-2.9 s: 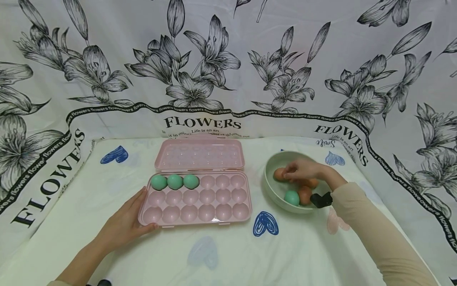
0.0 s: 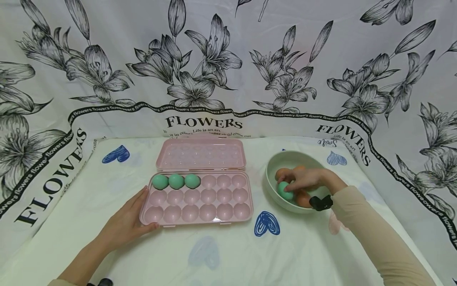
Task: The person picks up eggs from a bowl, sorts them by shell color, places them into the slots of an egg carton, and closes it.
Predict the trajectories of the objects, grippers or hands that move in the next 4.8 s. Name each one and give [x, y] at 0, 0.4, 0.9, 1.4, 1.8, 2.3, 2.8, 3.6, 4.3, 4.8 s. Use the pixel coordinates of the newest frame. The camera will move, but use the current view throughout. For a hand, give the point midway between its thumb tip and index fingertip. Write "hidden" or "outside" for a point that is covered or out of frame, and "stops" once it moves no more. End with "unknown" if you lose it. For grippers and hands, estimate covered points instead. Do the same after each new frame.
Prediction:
green egg: [285, 190] [283, 177] [278, 164] [254, 157] [237, 162] [220, 168] [210, 174] [207, 181] stops
right hand: [278, 189] [277, 175] [273, 160] [248, 154] [229, 160] [212, 167] [202, 173] [198, 178] [203, 167] [230, 147]

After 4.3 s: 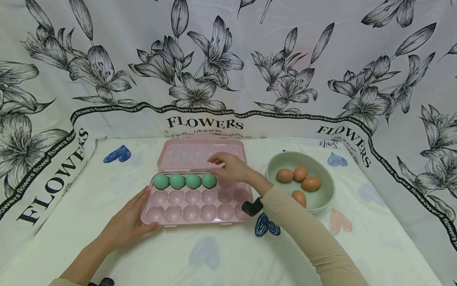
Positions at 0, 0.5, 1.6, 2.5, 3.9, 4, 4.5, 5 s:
brown egg: [284, 176] [284, 176] [284, 176] [285, 175] [258, 155] [250, 155] [218, 166] [189, 179]
right hand: [205, 167] [231, 148] [276, 165] [277, 174] [249, 155] [242, 156] [210, 167] [180, 181]

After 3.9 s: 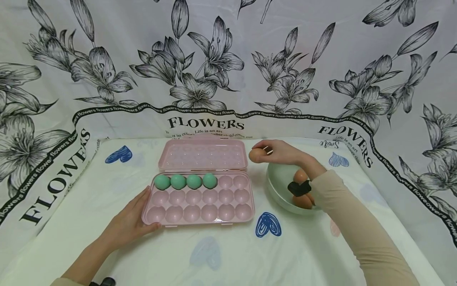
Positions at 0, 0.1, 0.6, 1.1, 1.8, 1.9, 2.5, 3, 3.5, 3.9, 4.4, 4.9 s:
brown egg: [258, 156] [251, 156] [218, 166] [190, 179] [164, 189] [162, 190] [158, 194] stops
right hand: [250, 155] [243, 156] [210, 168] [180, 181] [155, 191] [154, 191] [149, 195] [151, 196] [153, 193] [155, 182] [207, 153] [263, 139]

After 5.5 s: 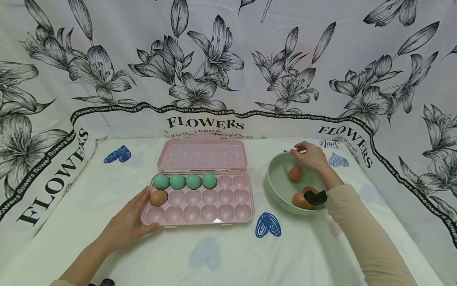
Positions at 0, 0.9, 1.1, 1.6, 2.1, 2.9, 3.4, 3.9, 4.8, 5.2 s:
brown egg: [296, 174] [294, 174] [293, 174] [290, 172] [290, 169] [279, 154] [254, 153] [226, 162] [181, 187] [173, 194]
right hand: [289, 149] [292, 169] [291, 171] [285, 170] [284, 167] [273, 150] [249, 150] [219, 160] [172, 188] [164, 194]

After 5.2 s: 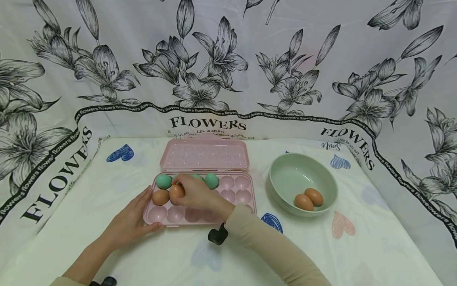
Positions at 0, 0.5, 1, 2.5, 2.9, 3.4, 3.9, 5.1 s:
brown egg: [313, 196] [313, 196] [313, 196] [313, 196] [313, 196] [313, 196] [315, 196] [308, 186]
right hand: [167, 193] [169, 193] [169, 189] [268, 154] [290, 164] [300, 178] [303, 188] [299, 183]

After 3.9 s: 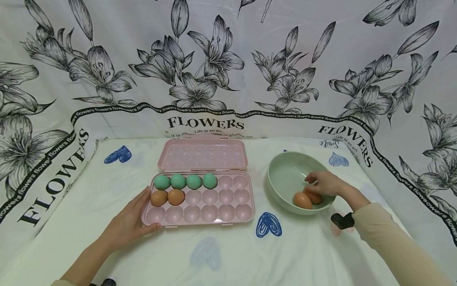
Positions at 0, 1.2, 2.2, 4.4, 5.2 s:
brown egg: [313, 195] [305, 185] [276, 162] [191, 192] [191, 197]
right hand: [301, 186] [297, 182] [267, 159] [181, 191] [182, 192]

